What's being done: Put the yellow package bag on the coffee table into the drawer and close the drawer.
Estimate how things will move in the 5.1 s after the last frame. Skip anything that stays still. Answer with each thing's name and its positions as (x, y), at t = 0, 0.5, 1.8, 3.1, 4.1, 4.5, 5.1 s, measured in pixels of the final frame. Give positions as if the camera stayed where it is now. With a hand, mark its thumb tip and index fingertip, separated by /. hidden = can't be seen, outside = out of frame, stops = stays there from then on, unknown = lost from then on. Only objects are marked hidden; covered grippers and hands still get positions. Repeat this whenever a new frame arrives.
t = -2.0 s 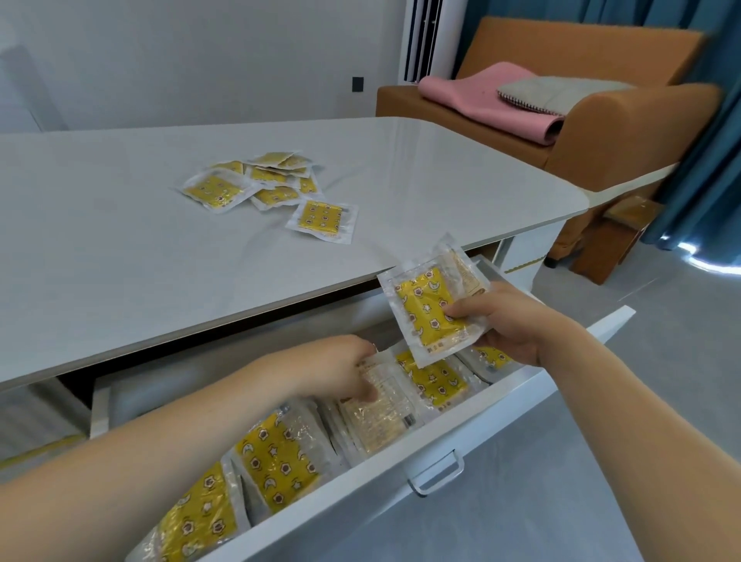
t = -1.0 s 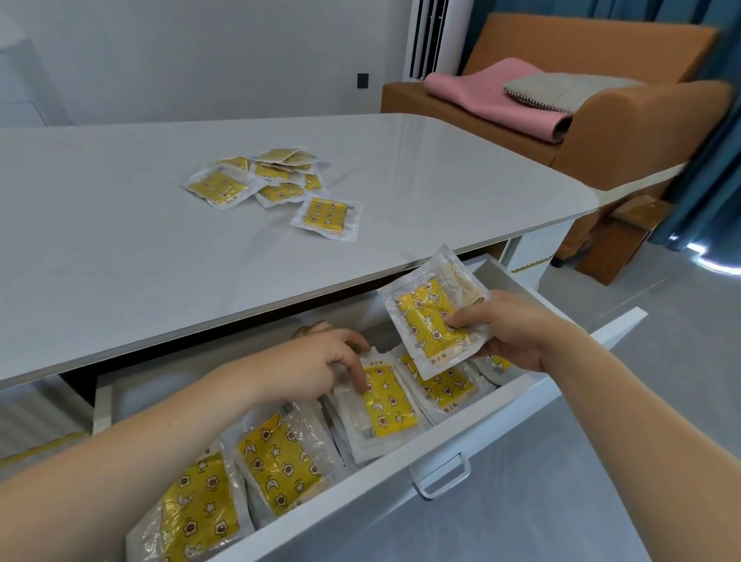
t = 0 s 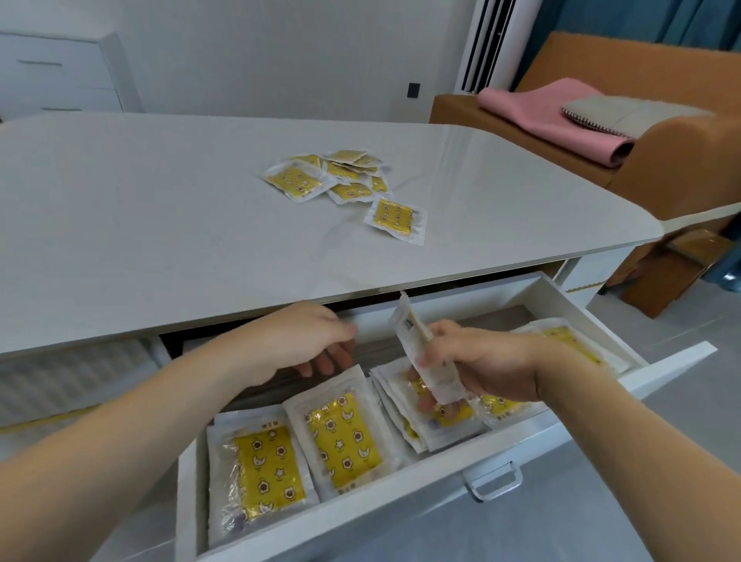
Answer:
yellow packet: (426, 348) (294, 417) hidden hidden (253, 467) stops
yellow packet: (395, 218) (395, 218) (396, 199) (405, 253) (496, 277) (706, 264) (681, 287)
yellow packet: (351, 192) (351, 192) (351, 192) (392, 224) (465, 251) (708, 218) (674, 253)
bunch of yellow packets: (295, 181) (295, 181) (307, 191) (310, 217) (327, 263) (520, 298) (576, 337)
left hand: (357, 327)/(354, 348) (291, 370)/(300, 373) (305, 182)/(302, 165) (306, 200)/(296, 183) (355, 263)/(328, 248) (520, 287)/(513, 279) (576, 325)/(557, 317)
right hand: (415, 367)/(409, 356) (362, 368)/(371, 361) (390, 189)/(402, 175) (392, 240)/(401, 229) (490, 256)/(485, 257) (708, 252)/(689, 247) (680, 278)/(668, 272)

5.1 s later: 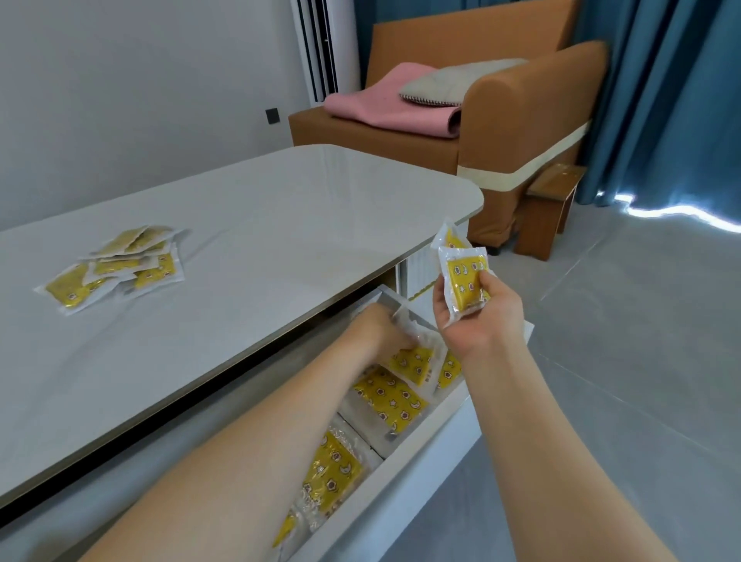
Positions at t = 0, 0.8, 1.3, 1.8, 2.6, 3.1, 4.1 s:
yellow packet: (465, 282) (402, 325) (361, 379) (292, 422) (227, 540) stops
yellow packet: (454, 243) (358, 326) (307, 430) (248, 520) hidden hidden hidden
bunch of yellow packets: (415, 357) (374, 403) (374, 403) (374, 403) (374, 403) hidden hidden
left hand: (415, 341)/(401, 335) (323, 346)/(335, 347) (269, 439)/(281, 435) (233, 436)/(242, 437) (195, 524)/(184, 503) (161, 467)/(164, 469) (92, 247)/(83, 215)
right hand: (471, 267)/(459, 263) (387, 303)/(386, 290) (363, 346)/(349, 333) (304, 392)/(300, 359) (252, 455)/(242, 439) (219, 416)/(209, 394) (139, 257)/(148, 229)

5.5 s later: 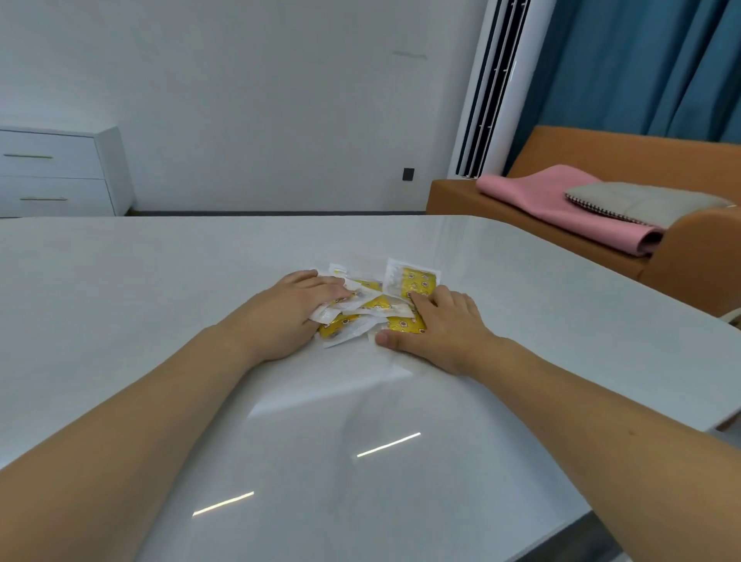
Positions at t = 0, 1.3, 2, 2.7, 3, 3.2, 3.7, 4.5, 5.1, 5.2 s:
yellow packet: (338, 320) (361, 460) outside outside outside outside outside stops
yellow packet: (376, 304) (438, 489) outside outside outside outside outside outside outside outside
yellow packet: (408, 319) (567, 515) outside outside outside outside outside outside outside outside
left hand: (314, 307)/(352, 286) (349, 488)/(387, 435) outside outside outside outside outside unknown
right hand: (377, 330)/(408, 291) outside/(463, 476) outside outside outside outside outside outside outside outside

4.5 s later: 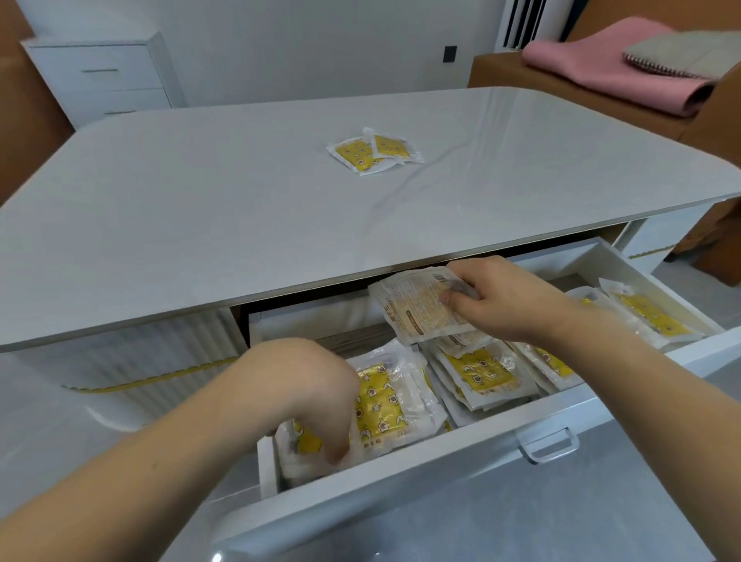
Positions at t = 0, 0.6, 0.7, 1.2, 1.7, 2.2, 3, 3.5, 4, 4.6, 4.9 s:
yellow packet: (313, 438) (319, 420) stops
yellow packet: (421, 304) (471, 291) (491, 288) (559, 258) (603, 299) (614, 323) hidden hidden hidden hidden hidden
yellow packet: (461, 338) (521, 328) (541, 326) (645, 260) (652, 303) (659, 311) stops
bunch of yellow packets: (358, 154) (358, 154) (358, 154) (358, 154) (358, 154) (358, 154) (366, 166) (366, 181) (363, 176) (363, 179) (364, 169)
bunch of yellow packets: (391, 147) (391, 147) (391, 147) (391, 147) (391, 147) (391, 147) (391, 147) (392, 150) (395, 156) (408, 159) (451, 156)
left hand: (333, 436)/(320, 425) (449, 301)/(423, 272) (477, 297)/(452, 265) (550, 257)/(561, 250) (581, 271)/(610, 271) (579, 299)/(623, 301) (376, 145)/(358, 134) (365, 142)/(355, 144) (356, 139)/(347, 140) (357, 140)/(355, 145) (359, 146)/(357, 143)
right hand: (442, 291)/(459, 302) (493, 282)/(490, 281) (517, 278)/(513, 278) (657, 229)/(637, 220) (651, 316)/(654, 324) (654, 240)/(623, 236) (411, 144)/(406, 129) (403, 147)/(397, 132) (384, 147)/(388, 138) (393, 161)/(408, 149) (453, 141)/(463, 139)

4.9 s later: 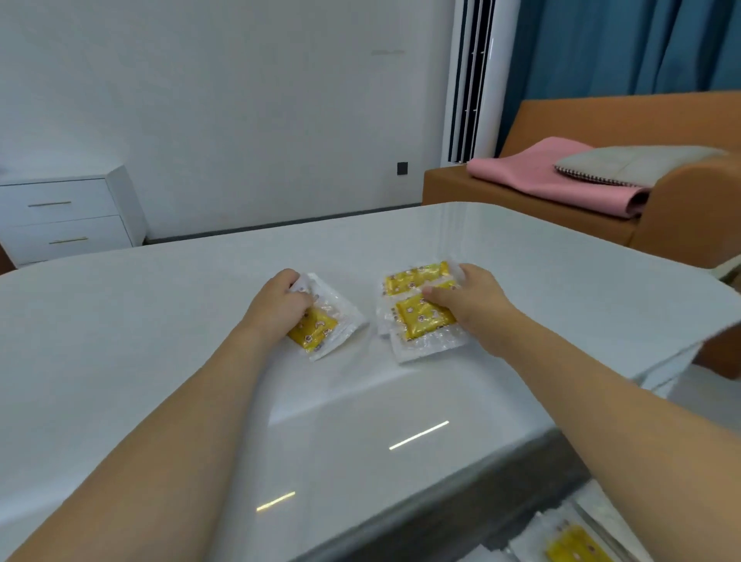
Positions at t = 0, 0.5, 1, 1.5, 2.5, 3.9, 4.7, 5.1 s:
white drawer: (533, 521) (533, 521) (533, 521) (533, 521) (533, 521) (533, 521) outside outside
bunch of yellow packets: (318, 321) (618, 555) outside outside outside hidden hidden hidden
bunch of yellow packets: (421, 305) (734, 399) outside (681, 486) (641, 508) outside hidden hidden
left hand: (310, 298)/(307, 295) (571, 470)/(573, 467) (616, 506)/(599, 472) (538, 539)/(575, 542) outside outside outside outside/(421, 524)
right hand: (421, 289)/(432, 284) outside outside (688, 462)/(686, 452) (645, 484)/(637, 469) outside outside outside/(499, 482)

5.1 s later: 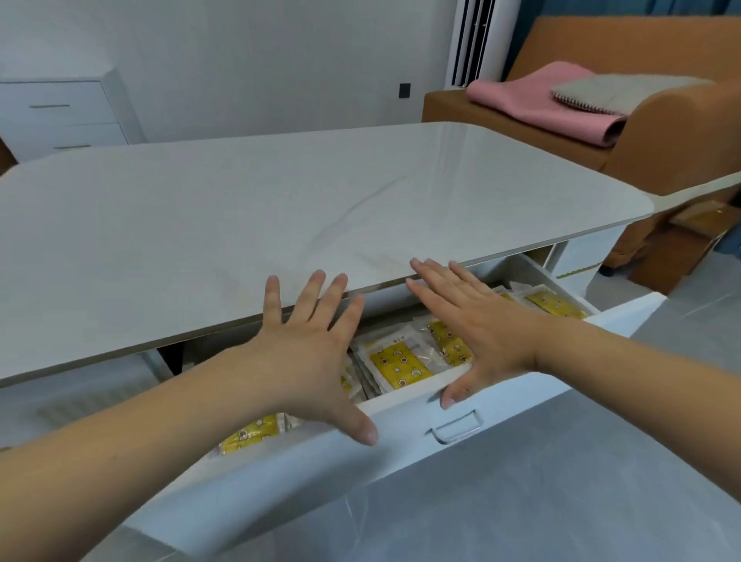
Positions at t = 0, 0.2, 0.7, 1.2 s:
white drawer: (423, 394) (412, 377) (396, 349) (385, 338)
left hand: (377, 437)/(360, 290) (363, 388)/(334, 266) (341, 323)/(330, 261) (320, 312)/(313, 269)
right hand: (434, 402)/(410, 271) (413, 363)/(404, 246) (381, 312)/(392, 248) (375, 296)/(400, 259)

